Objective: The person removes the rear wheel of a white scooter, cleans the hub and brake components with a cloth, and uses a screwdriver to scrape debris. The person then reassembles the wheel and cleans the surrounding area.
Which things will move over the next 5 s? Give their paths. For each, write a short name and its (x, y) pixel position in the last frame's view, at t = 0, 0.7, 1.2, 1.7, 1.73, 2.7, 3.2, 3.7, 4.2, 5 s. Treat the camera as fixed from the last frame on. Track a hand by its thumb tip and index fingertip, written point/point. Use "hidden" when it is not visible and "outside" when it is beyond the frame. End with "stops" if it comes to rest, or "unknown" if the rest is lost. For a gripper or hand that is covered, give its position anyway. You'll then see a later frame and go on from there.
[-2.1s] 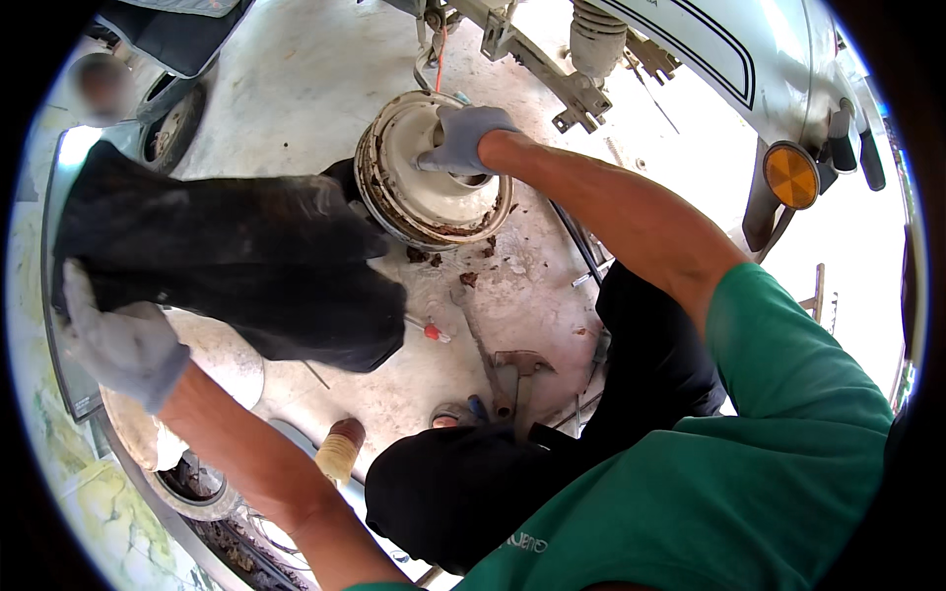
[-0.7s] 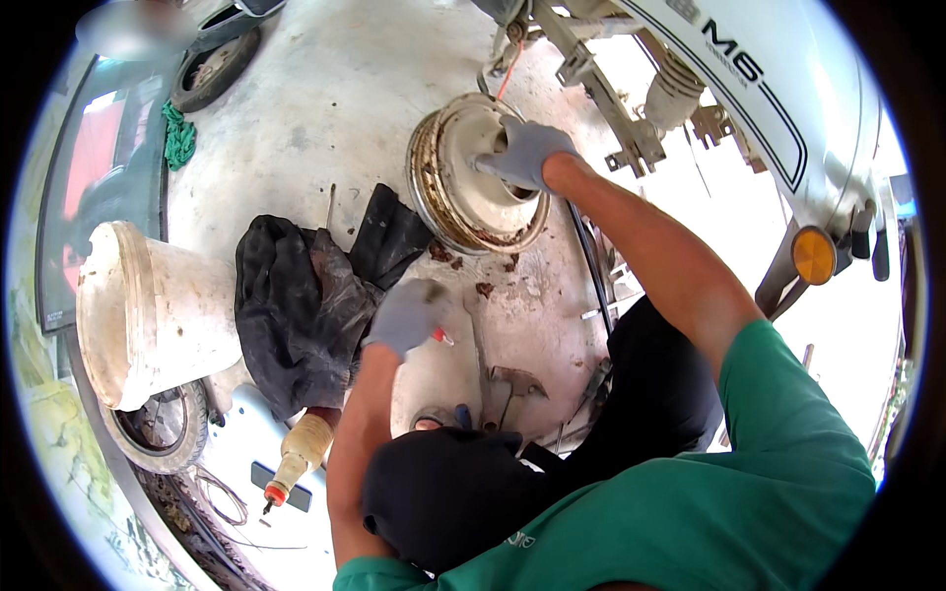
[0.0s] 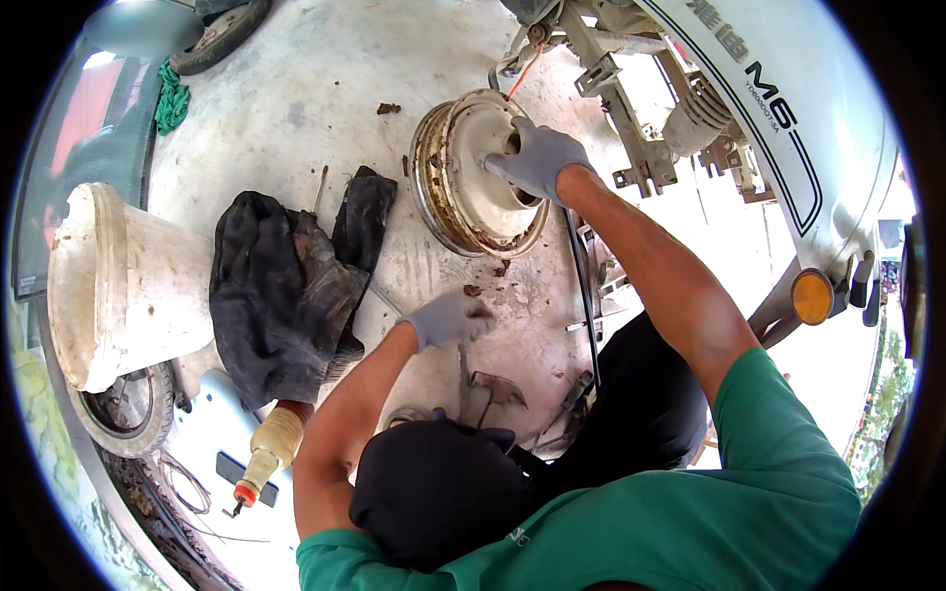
rusty white wheel rim: (477, 174) (480, 174) (479, 177) (489, 157) (491, 155) (475, 151) (482, 158) (515, 159) (502, 155) (501, 152)
dark-handled flat screwdriver: (319, 199) (319, 199) (319, 199) (319, 199) (319, 199) (319, 199) (319, 199) (310, 207) (289, 162) (438, 299)
left hand: (487, 315)/(480, 308) (514, 304)/(511, 286) (445, 243)/(449, 232) (434, 157)/(432, 167) (442, 148)/(437, 160) (439, 128)/(441, 143) (347, 188)/(350, 181) (310, 220)/(300, 219) (285, 173)/(296, 157) (422, 312)/(429, 289)
right hand: (486, 163)/(520, 145) (485, 161)/(520, 143) (486, 162)/(520, 140) (511, 119)/(535, 143) (516, 116)/(538, 142) (506, 126)/(516, 105) (511, 134)/(520, 108) (546, 146)/(549, 119) (537, 142)/(540, 115) (535, 133)/(539, 115)

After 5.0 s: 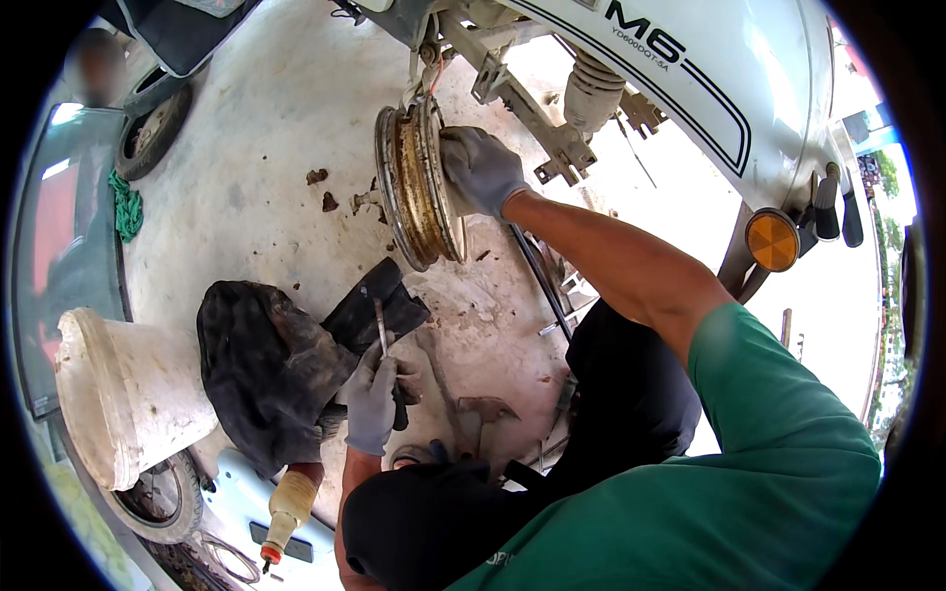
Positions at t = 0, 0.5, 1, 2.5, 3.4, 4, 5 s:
rusty white wheel rim: (420, 185) (412, 187) (415, 190) (397, 194) (393, 195) (408, 193) (429, 195)
large black cloth: (284, 366) (284, 366) (284, 366) (284, 366) (284, 366) (269, 358) (412, 269)
dark-handled flat screwdriver: (386, 347) (403, 269) (392, 213) (343, 227) (336, 254) (396, 347) hidden
left hand: (385, 358)/(388, 335) (409, 274)/(403, 231) (398, 225)/(399, 192) (354, 239)/(338, 209) (354, 256)/(340, 223) (309, 349)/(283, 337) (377, 124)/(374, 121)
right hand: (446, 156)/(448, 135) (435, 161)/(439, 137) (440, 173)/(443, 138) (405, 185)/(412, 152) (410, 179)/(416, 147) (430, 170)/(433, 138) (430, 169)/(434, 153)

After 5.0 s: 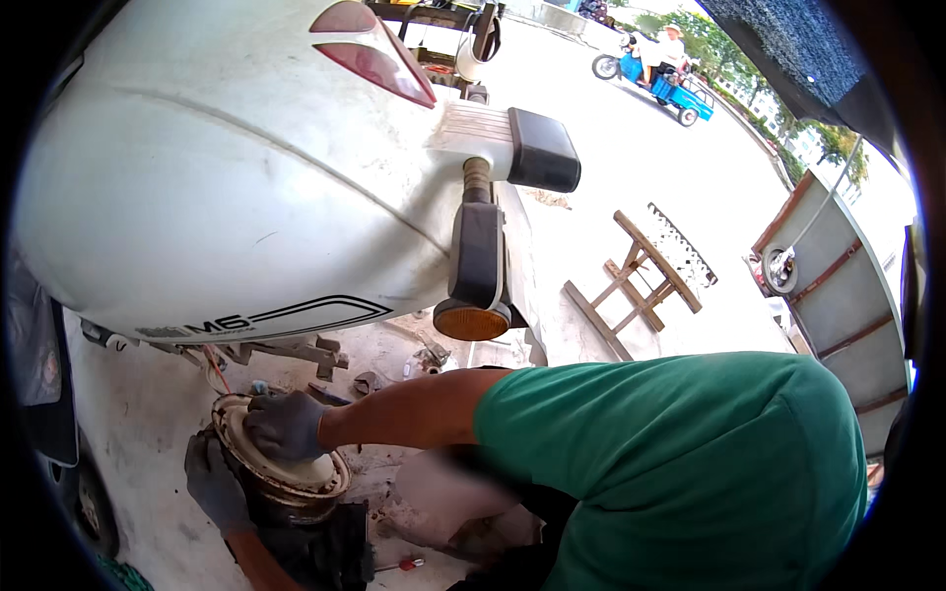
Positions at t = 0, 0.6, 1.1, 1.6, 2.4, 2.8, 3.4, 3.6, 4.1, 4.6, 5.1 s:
rusty white wheel rim: (281, 458) (277, 455) (271, 455) (279, 447) (272, 451) (269, 465) (269, 471) (277, 476) (293, 460) (278, 480) (287, 482)
large black cloth: (303, 544) (298, 535) (270, 588) (260, 577) (268, 571) (276, 585) outside outside (264, 582) (257, 582) (254, 586)
left hand: (209, 443)/(207, 436) (205, 443)/(203, 437) (327, 505)/(308, 493) (238, 447)/(226, 440) (210, 456)/(194, 446) (257, 509)/(239, 511) (272, 520)/(271, 518) (234, 511)/(234, 511) (220, 440)/(209, 445) (216, 434)/(206, 439) (236, 471)/(220, 472)
right hand: (264, 443)/(257, 426) (262, 444)/(261, 433) (274, 437)/(259, 423) (271, 433)/(259, 412) (260, 429)/(254, 408) (266, 451)/(251, 428) (263, 461)/(253, 411) (255, 455)/(268, 420) (274, 433)/(278, 418) (241, 434)/(213, 404) (244, 432)/(221, 422)

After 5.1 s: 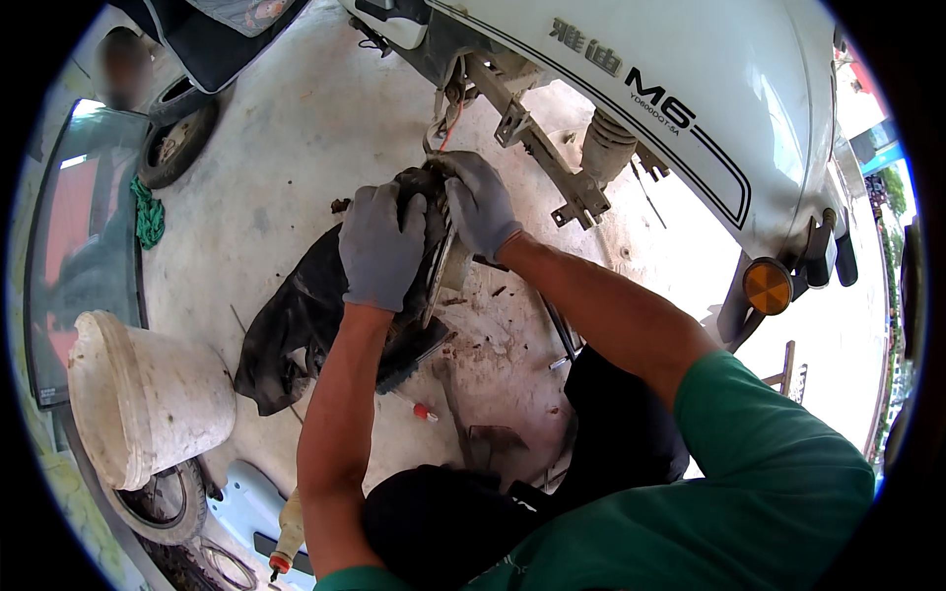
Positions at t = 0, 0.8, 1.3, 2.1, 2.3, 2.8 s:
rusty white wheel rim: (440, 254) (435, 240) (430, 245) (452, 252) (436, 236) (424, 242)
large black cloth: (318, 303) (345, 309) (324, 318) (336, 293) (335, 303) (323, 324)
left hand: (415, 203)/(393, 191) (364, 255)/(347, 240) (396, 307)/(385, 286) (453, 223)/(443, 208) (435, 274)/(427, 253) (375, 347)/(373, 328)

